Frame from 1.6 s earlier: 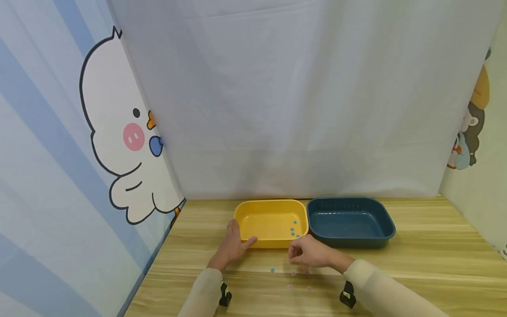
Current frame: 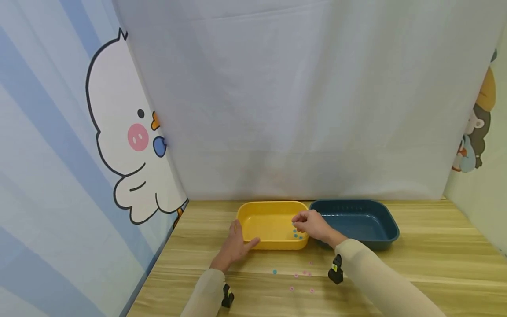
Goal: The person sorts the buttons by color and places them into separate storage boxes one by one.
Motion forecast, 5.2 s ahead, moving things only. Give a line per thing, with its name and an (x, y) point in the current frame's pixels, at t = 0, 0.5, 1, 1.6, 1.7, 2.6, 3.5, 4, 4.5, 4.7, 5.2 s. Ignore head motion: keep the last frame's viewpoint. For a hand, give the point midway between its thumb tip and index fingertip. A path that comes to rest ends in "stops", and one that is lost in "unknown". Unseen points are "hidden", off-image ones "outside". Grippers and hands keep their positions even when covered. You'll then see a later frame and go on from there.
small blue button: (293, 224) (292, 223) (291, 223) (290, 235) stops
right hand: (288, 220) (287, 220) (286, 220) (287, 220) (288, 221) (274, 258) (270, 264) stops

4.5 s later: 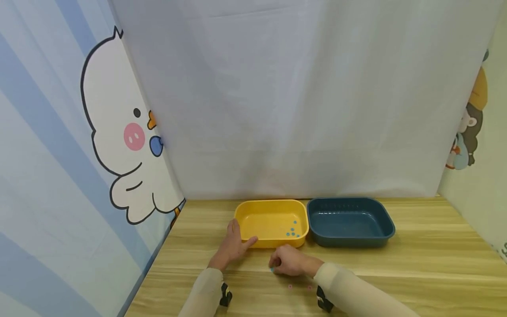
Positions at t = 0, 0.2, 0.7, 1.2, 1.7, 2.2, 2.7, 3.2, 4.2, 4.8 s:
small blue button: (273, 269) (274, 270) (273, 270) (275, 270) (280, 266) (291, 252) (294, 229) (293, 226) (288, 218) (287, 218)
right hand: (267, 263) (267, 264) (267, 264) (270, 264) (276, 260) (285, 247) (288, 225) (286, 221) (283, 215) (281, 213)

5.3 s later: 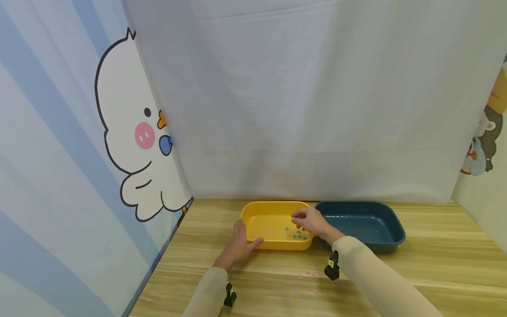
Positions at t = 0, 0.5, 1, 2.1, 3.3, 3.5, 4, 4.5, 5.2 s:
small pink button: (295, 290) (295, 290) (295, 290) hidden (296, 290) (296, 290) (296, 290) (296, 267) (309, 231)
left hand: (249, 225) (249, 224) (249, 224) (292, 279) (293, 283) (293, 283) (290, 283) (291, 261) (305, 228)
right hand: (287, 215) (291, 223) (305, 226) (376, 219) (376, 220) unknown

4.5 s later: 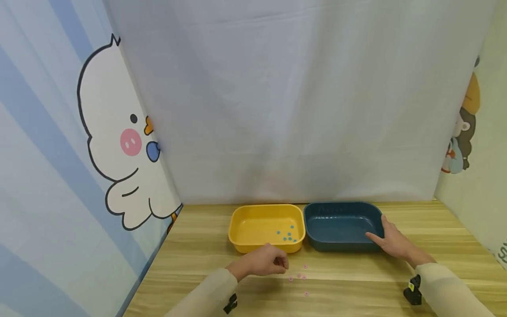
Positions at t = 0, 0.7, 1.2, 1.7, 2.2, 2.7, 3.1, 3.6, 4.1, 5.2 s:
small pink button: (286, 269) (299, 233) (312, 226) (316, 223) (315, 220) (315, 221) (315, 233) stops
left hand: (281, 263) (294, 230) (306, 223) (311, 219) (310, 216) (310, 218) (306, 218) (300, 244) (287, 271) (287, 275)

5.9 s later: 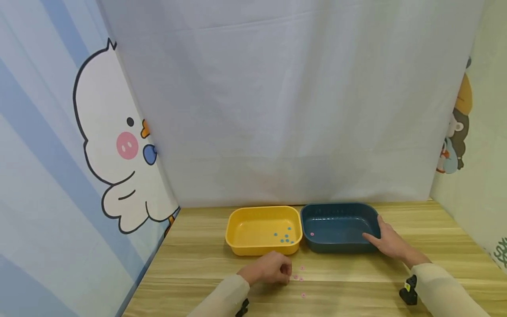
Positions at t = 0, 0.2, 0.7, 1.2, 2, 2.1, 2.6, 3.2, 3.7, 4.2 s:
small pink button: (288, 279) (290, 273) (297, 263) (303, 249) (312, 233) (313, 230) (318, 228) (321, 228) (321, 228) (322, 238)
left hand: (283, 270) (284, 266) (291, 258) (298, 244) (307, 229) (308, 227) (314, 224) stops

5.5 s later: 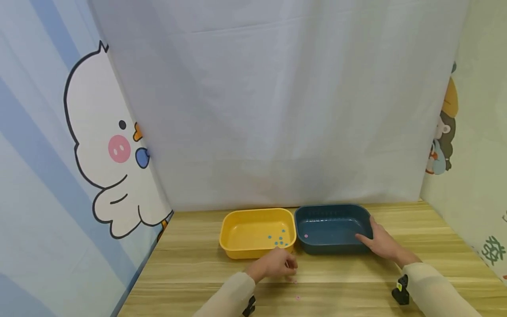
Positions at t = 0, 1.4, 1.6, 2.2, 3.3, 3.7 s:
small pink button: hidden (291, 279) (290, 280) (291, 275) (297, 241) (307, 236)
left hand: (291, 266) (285, 272) (283, 271) (285, 267) (293, 238) (302, 231)

